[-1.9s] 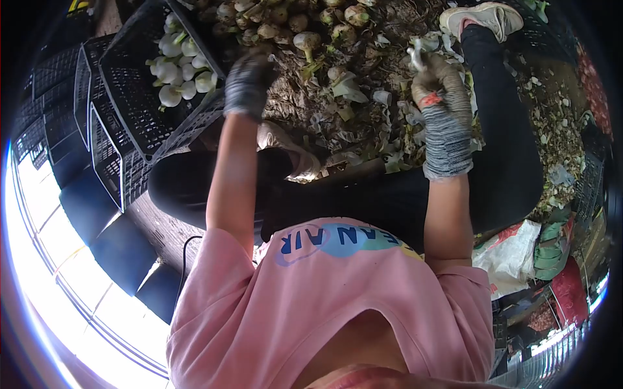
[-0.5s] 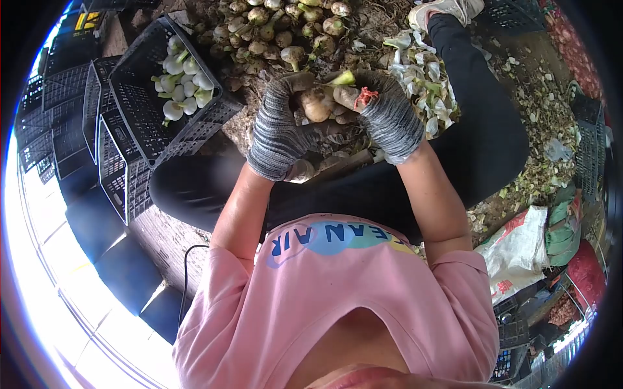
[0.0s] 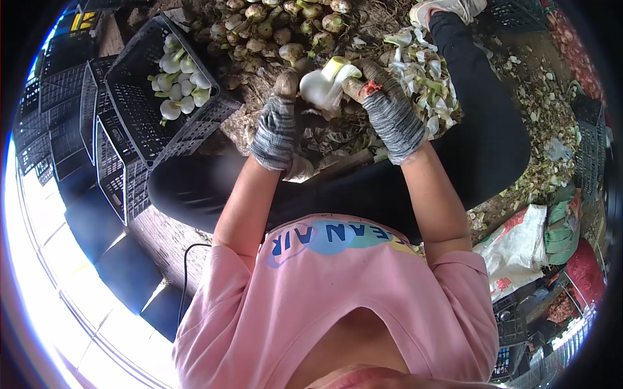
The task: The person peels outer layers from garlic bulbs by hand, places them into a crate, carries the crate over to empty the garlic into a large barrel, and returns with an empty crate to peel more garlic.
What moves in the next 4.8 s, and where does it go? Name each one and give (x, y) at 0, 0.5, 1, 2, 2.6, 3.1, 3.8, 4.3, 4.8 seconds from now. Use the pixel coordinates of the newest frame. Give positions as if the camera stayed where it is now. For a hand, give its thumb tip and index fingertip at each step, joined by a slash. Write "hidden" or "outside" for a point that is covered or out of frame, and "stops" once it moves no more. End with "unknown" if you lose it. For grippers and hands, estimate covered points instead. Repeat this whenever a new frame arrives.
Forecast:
garlic bulb with short green stem: (315, 88) (309, 85) (279, 69) hidden hidden hidden hidden hidden hidden
left hand: (289, 65)/(322, 78) (308, 89)/(305, 66) (262, 85)/(253, 79) unknown
right hand: (346, 87)/(343, 72) (354, 87)/(344, 75) (437, 50)/(426, 36) (367, 64)/(363, 60) (376, 54)/(374, 44) unknown

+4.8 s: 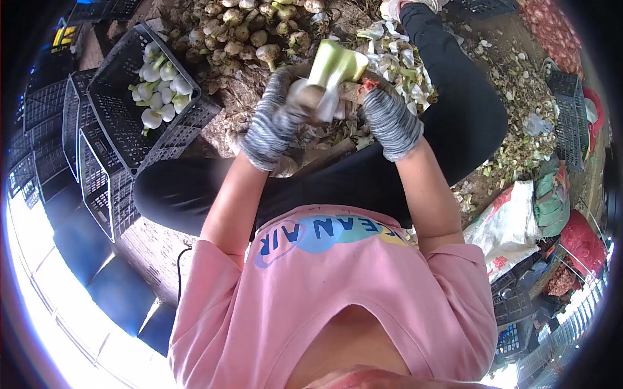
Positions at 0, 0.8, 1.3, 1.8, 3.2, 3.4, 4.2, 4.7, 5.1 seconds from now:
large garlic bulb with long stem: (313, 92) (292, 55) (302, 57) (132, 85) hidden hidden hidden hidden hidden
large garlic bulb with green stem: hidden hidden hidden hidden (519, 97) (509, 95) (435, 74) (404, 79) (386, 61)
left hand: (308, 88)/(310, 67) (264, 86)/(257, 74) (278, 70)/(274, 59) (140, 101)/(144, 93) (507, 124)/(534, 59) (511, 156)/(530, 67) (407, 62)/(428, 39) (420, 28)/(439, 62) (412, 54)/(426, 58)
right hand: (355, 86)/(347, 80) (456, 52)/(469, 38) (322, 80)/(331, 54) (381, 41)/(393, 22) (544, 117)/(544, 101) (515, 108)/(517, 84) (470, 115)/(478, 91) (438, 90)/(437, 69) (420, 70)/(410, 54)

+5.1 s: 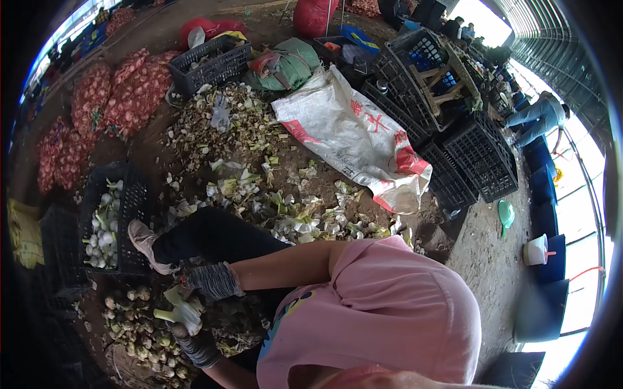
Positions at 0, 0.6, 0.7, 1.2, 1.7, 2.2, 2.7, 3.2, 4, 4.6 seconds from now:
large garlic bulb with green stem: (187, 318) (181, 331) (182, 330) (199, 351) (213, 374) (183, 382) outside outside outside outside
left hand: (175, 327)/(177, 302) (170, 338)/(169, 317) (175, 335)/(170, 319) (204, 368)/(175, 328) (204, 376)/(174, 359) outside outside outside outside outside
right hand: (189, 288)/(182, 289) (174, 290)/(170, 298) (173, 292)/(170, 301) (179, 296)/(176, 302) (186, 286)/(175, 283) (210, 352)/(191, 344) (196, 376)/(180, 373) (199, 388)/(190, 388) outside outside

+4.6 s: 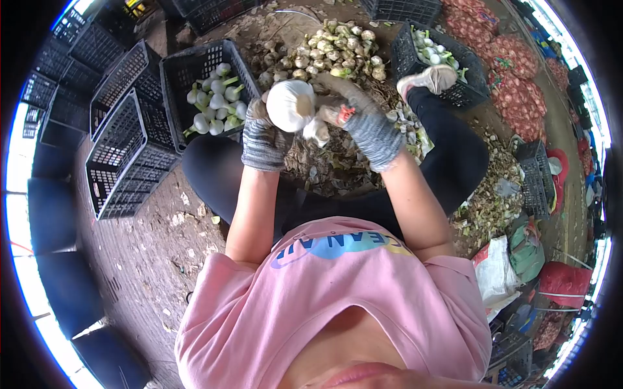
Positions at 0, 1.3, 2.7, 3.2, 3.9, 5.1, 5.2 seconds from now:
garlic bulb with thick green stalk: hidden hidden (350, 91) (336, 101) (336, 111) (332, 83) (335, 88)
left hand: (286, 101)/(286, 92) (330, 54)/(333, 45) (359, 101)/(348, 67) (342, 101)/(333, 77) (338, 99)/(344, 100) (311, 81)/(316, 81) (316, 83)/(321, 85)
right hand: (324, 112)/(320, 84) (458, 124)/(458, 123) (367, 89)/(367, 87) (349, 97)/(350, 95) (368, 100)/(356, 98) (353, 103)/(358, 77) (348, 104)/(352, 86)

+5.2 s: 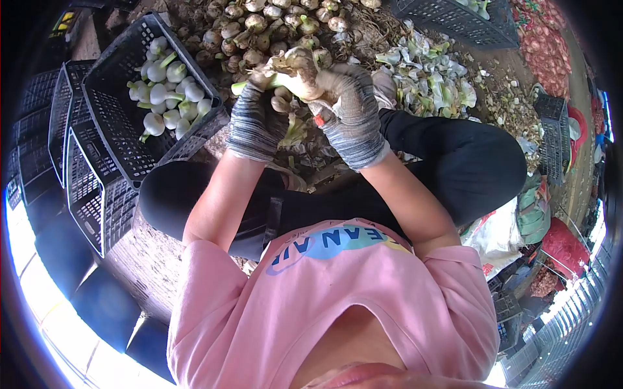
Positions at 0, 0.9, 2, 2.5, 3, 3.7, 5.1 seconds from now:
garlic bulb with thick green stalk: (295, 71) (122, 94) (142, 107) stops
garlic bulb with long thin stalk: hidden hidden (277, 38) (291, 85) (296, 97) (290, 111) (293, 96)
left hand: (260, 71)/(271, 68) (129, 84)/(104, 93) (325, 63)/outside (316, 143)/(294, 65) (306, 126)/(300, 80) (291, 91)/(309, 88) (261, 82)/(272, 70)
right hand: (321, 103)/(323, 75) (330, 106)/(334, 101) (339, 87)/(330, 69) (339, 91)/(335, 80) (324, 92)/(328, 83) (331, 98)/(321, 92) (313, 117)/(310, 101)

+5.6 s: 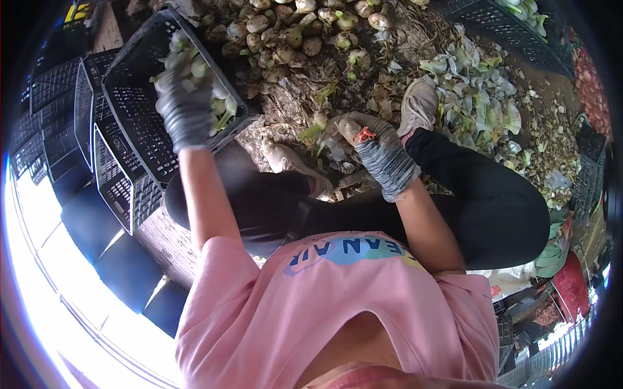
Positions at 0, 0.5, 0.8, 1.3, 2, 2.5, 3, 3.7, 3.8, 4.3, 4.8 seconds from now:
garlic bulb with long thin stalk: (234, 88) (154, 93) stops
small garlic bulb with short stem: hidden hidden (340, 138) (316, 151) (323, 154) (323, 145) (292, 127) (313, 134) (305, 121) hidden hidden
left hand: (217, 70)/(199, 56) (305, 65)/(285, 48) (346, 160)/(338, 100) (294, 161)/(314, 121) (312, 157)/(325, 124) (298, 134)/(302, 111) (276, 145)/(285, 106) (286, 133)/(291, 119) (271, 121)/(270, 110) (329, 88)/(322, 62) (338, 89)/(334, 54)
right hand: (340, 134)/(339, 125) (363, 110)/(360, 99) (362, 127)/(360, 118) (339, 157)/(340, 135) (343, 158)/(336, 153) (358, 150)/(340, 142) (404, 111)/(410, 91) (323, 150)/(331, 129) (312, 172)/(316, 157) (351, 136)/(347, 121) (367, 119)/(374, 95)

